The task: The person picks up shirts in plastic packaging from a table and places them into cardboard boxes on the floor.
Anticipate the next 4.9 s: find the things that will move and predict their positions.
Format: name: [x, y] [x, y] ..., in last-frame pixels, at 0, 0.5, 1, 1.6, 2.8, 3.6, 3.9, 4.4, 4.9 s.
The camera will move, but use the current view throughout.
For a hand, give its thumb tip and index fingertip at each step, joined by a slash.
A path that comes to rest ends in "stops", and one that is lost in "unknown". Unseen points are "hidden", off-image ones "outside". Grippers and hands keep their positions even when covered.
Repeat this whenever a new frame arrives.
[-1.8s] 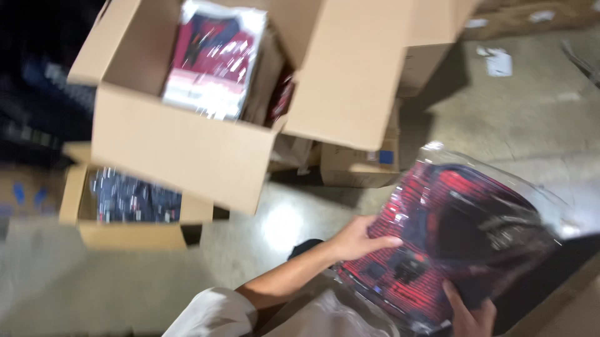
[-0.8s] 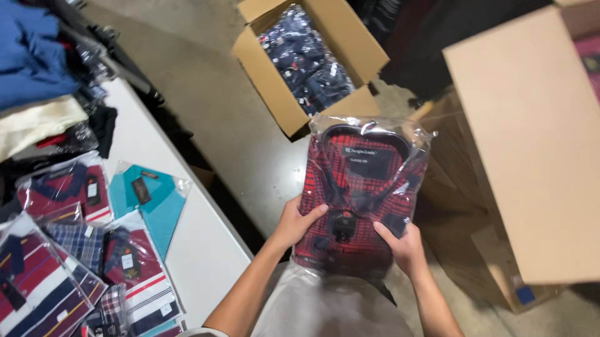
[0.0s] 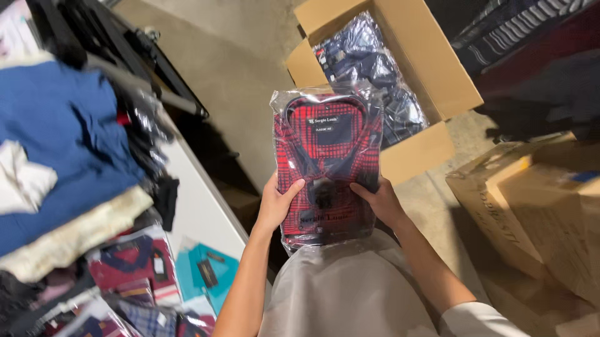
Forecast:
red plaid shirt in plastic bag: [327, 167] [320, 41] [320, 19] [340, 55] [346, 54] stops
teal polo shirt in plastic bag: [208, 278] [208, 278] [208, 278] [208, 278] [208, 278] [208, 278] [208, 278] [208, 278] [193, 282]
left hand: [307, 180]/[301, 172] [295, 49]/[292, 45] [313, 3]/[311, 7] [329, 47]/[329, 44] [315, 46]/[312, 52] [312, 73]/[311, 76] [286, 128]/[278, 127] [262, 172]/[250, 177] [274, 258]/[257, 260]
right hand: [351, 181]/[356, 188] [336, 41]/[364, 55] [319, 44]/[329, 50] [338, 71]/[347, 75] [326, 88]/[322, 84] [257, 161]/[259, 165] [214, 228]/[219, 227] [194, 265]/[201, 256] [178, 311]/[173, 290]

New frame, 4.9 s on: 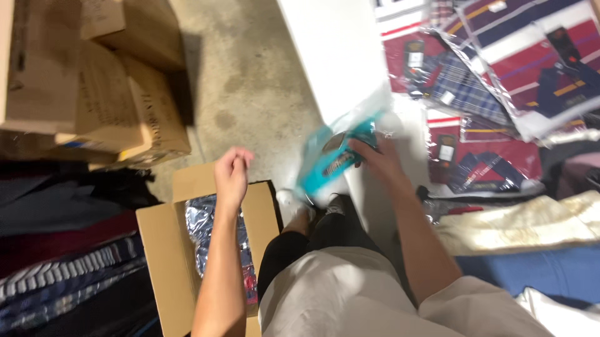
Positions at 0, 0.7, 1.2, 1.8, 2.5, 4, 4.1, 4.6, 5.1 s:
teal polo shirt in plastic bag: [339, 152] [193, 54] outside outside outside outside outside outside outside
left hand: [239, 162]/[253, 165] [156, 81]/[151, 71] outside outside outside outside outside outside outside
right hand: [352, 129]/[358, 149] outside outside outside outside outside outside outside outside

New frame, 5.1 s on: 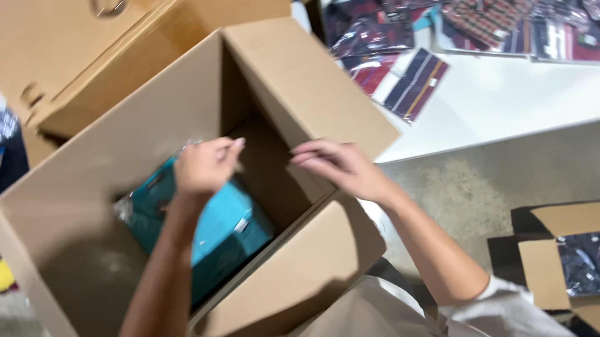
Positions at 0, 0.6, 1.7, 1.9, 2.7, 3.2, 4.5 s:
striped polo shirt in plastic bag: [398, 80] [398, 80] [386, 78] [395, 77] [549, 82] outside outside
left hand: [239, 146]/[234, 154] [471, 154]/[465, 158] [372, 98]/[368, 109] [383, 98]/[381, 109] [503, 74]/[457, 86] [580, 132]/[570, 136] outside
right hand: [306, 169]/[291, 159] [485, 169]/[473, 171] [460, 118]/[453, 123] [457, 115]/[449, 117] [580, 96]/[573, 95] outside outside

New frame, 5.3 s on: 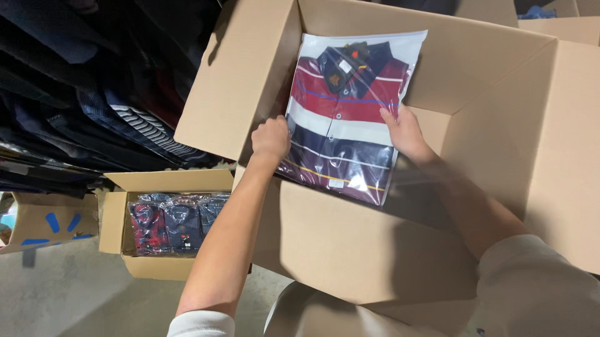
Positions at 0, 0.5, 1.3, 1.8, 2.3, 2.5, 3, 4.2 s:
striped polo shirt in plastic bag: [345, 117] [348, 115] [348, 105] stops
left hand: [287, 133]/[280, 126] [294, 141]/[295, 123] [258, 160]/[268, 153] outside outside outside outside outside
right hand: [384, 107]/[383, 105] [369, 125]/[375, 128] [328, 134]/[341, 135] [221, 329]/[230, 320] outside outside outside outside

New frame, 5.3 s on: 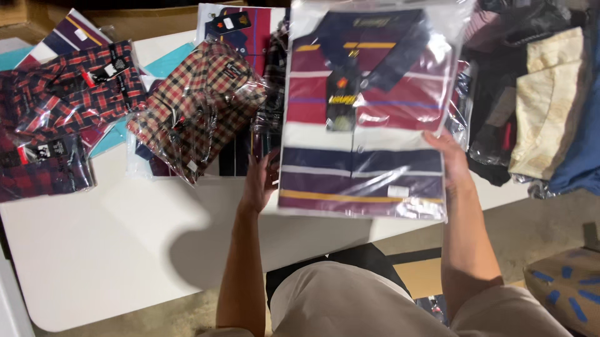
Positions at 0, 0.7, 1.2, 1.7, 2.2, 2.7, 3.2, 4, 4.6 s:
striped polo shirt in plastic bag: [366, 112] [435, 259] outside outside outside outside outside outside outside
left hand: [253, 153]/[274, 151] [357, 212]/[356, 208] [445, 305]/[435, 295] outside outside outside outside outside outside
right hand: [425, 134]/[426, 119] [442, 257]/[433, 261] outside outside outside outside outside outside outside

